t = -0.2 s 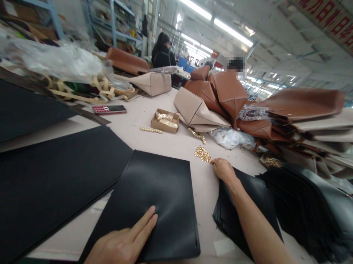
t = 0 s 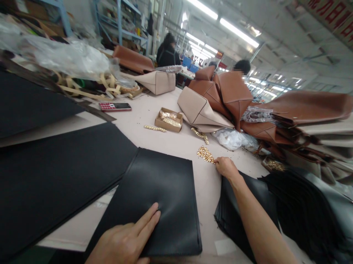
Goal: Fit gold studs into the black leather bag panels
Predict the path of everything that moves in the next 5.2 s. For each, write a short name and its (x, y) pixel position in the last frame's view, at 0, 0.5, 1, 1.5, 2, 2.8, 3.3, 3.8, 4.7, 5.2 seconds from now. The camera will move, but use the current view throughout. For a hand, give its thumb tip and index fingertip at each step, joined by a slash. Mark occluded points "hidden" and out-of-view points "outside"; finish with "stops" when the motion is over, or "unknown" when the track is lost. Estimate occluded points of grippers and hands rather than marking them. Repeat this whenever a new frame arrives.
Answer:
black leather panel: (153, 203) (147, 207) (145, 210) (141, 210) (137, 207) (146, 200) (185, 218) (171, 231) outside outside
handful of gold studs: hidden hidden hidden hidden hidden hidden (134, 246) (131, 263) hidden hidden
gold stud cap: hidden (204, 173) (202, 179) (172, 205) (162, 210) (157, 209) (177, 211) hidden hidden hidden
left hand: (128, 256)/(159, 216) (143, 255)/(160, 218) (144, 252)/(159, 218) (152, 258)/(159, 221) (153, 259)/(157, 223) (140, 243)/(156, 225) (146, 253)/(156, 234) outside/(143, 212) outside/(116, 210) (67, 257)/(78, 203)
right hand: (218, 163)/(213, 163) (203, 172)/(203, 171) (199, 177)/(204, 174) (166, 208)/(170, 207) (157, 212)/(158, 216) (162, 204)/(169, 197) (211, 195)/(208, 182) unknown

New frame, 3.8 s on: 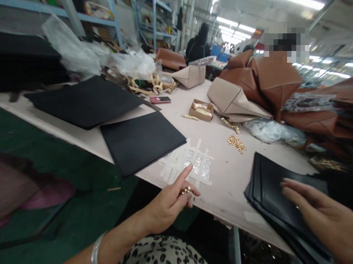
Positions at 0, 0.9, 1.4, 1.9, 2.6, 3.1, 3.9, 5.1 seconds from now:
black leather panel: (233, 176) (289, 190) stops
black leather panel: (141, 139) (141, 139) (141, 139) (141, 139) (141, 139) (139, 144) (157, 176) (147, 151)
handful of gold studs: (186, 191) hidden hidden (116, 170) (111, 169) (85, 181) hidden hidden
gold stud post: hidden hidden hidden hidden (116, 162) (136, 165) (162, 169) hidden
left hand: (187, 193)/(191, 166) (163, 190)/(174, 162) (152, 179)/(157, 151) (118, 167)/(129, 155) (118, 165)/(125, 171) (103, 168)/(107, 169) (138, 187)/(146, 181) unknown

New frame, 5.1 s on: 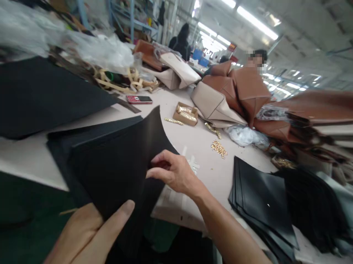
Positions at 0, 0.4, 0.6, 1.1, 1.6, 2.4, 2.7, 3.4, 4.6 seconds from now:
black leather panel: (124, 172) (177, 171) (175, 177) (176, 178) (180, 179) (178, 177) (176, 176) (177, 174) (179, 177)
gold stud cap: hidden hidden hidden hidden (223, 157) (182, 187) (181, 187) (182, 188) (182, 184)

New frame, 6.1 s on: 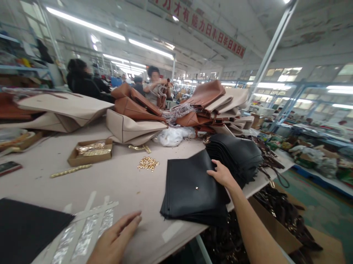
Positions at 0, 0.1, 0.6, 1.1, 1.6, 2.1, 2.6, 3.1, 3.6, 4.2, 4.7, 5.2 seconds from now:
black leather panel: (194, 183) (194, 184) (192, 184) (192, 185) (193, 187) (192, 190) (191, 195) (191, 194) (190, 196) (211, 149) (234, 142) (234, 143)
stack of studded black leather panels: (193, 199) (193, 199) (192, 193) (190, 191) (191, 195) (193, 196) (192, 200) (191, 198) (190, 199) (212, 151) (232, 147) (233, 148)
gold stud cap: (197, 188) (196, 187) (195, 186) (194, 187) (194, 191) (196, 192) (195, 199) (195, 200) (194, 204) (198, 152) hidden hidden
left hand: (140, 212)/(144, 208) (151, 201)/(151, 198) (172, 187)/(171, 192) (172, 183)/(169, 187) (171, 188)/(166, 188) (169, 190)/(168, 187) (168, 189)/(167, 185) (168, 189)/(167, 184) (167, 190)/(168, 185) (161, 175)/(159, 186) (163, 178)/(159, 189) unknown
right hand: (208, 172)/(211, 162) (213, 175)/(216, 168) (215, 179)/(215, 183) (216, 188)/(217, 184) (217, 197)/(218, 191) (187, 165)/(191, 163) (193, 172)/(197, 168) (194, 173)/(196, 169) (197, 174)/(199, 173) (227, 132)/(227, 131) (252, 146)/(250, 147) (246, 149)/(250, 150)

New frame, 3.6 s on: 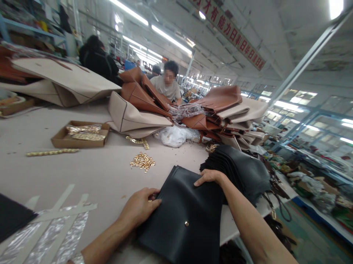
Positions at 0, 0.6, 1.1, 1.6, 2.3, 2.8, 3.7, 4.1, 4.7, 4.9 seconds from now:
black leather panel: (185, 216) (219, 164) (242, 159) (242, 160) (245, 163) stops
black leather panel: (12, 217) (12, 217) (12, 217) (12, 217) (12, 217) (12, 217) (12, 217) outside outside outside
stack of studded black leather panels: (184, 219) (218, 166) (238, 164) (238, 165) (245, 167) stops
gold stud cap: (186, 224) (203, 164) hidden hidden hidden hidden hidden hidden hidden hidden
left hand: (159, 200)/(160, 192) (155, 182)/(150, 193) (157, 185)/(149, 196) unknown
right hand: (196, 187)/(198, 185) (246, 149)/(244, 147) (264, 168)/(260, 169) (256, 170)/(259, 172) (226, 203)/(230, 196) outside unknown

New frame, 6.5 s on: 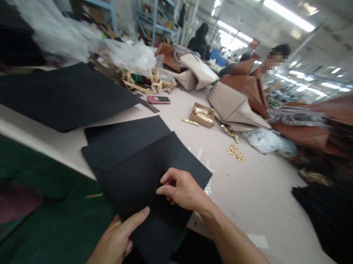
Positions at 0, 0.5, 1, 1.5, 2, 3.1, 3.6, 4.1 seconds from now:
black leather panel: (157, 187) (205, 169) (194, 188) (204, 189) (203, 181) (200, 180) stops
left hand: (148, 207)/(150, 206) (178, 204)/(206, 181) (180, 219)/(201, 196) (200, 227)/(205, 198) (204, 230)/(205, 202) (204, 224)/(205, 205) (203, 217)/(205, 204) (202, 218)/(205, 204)

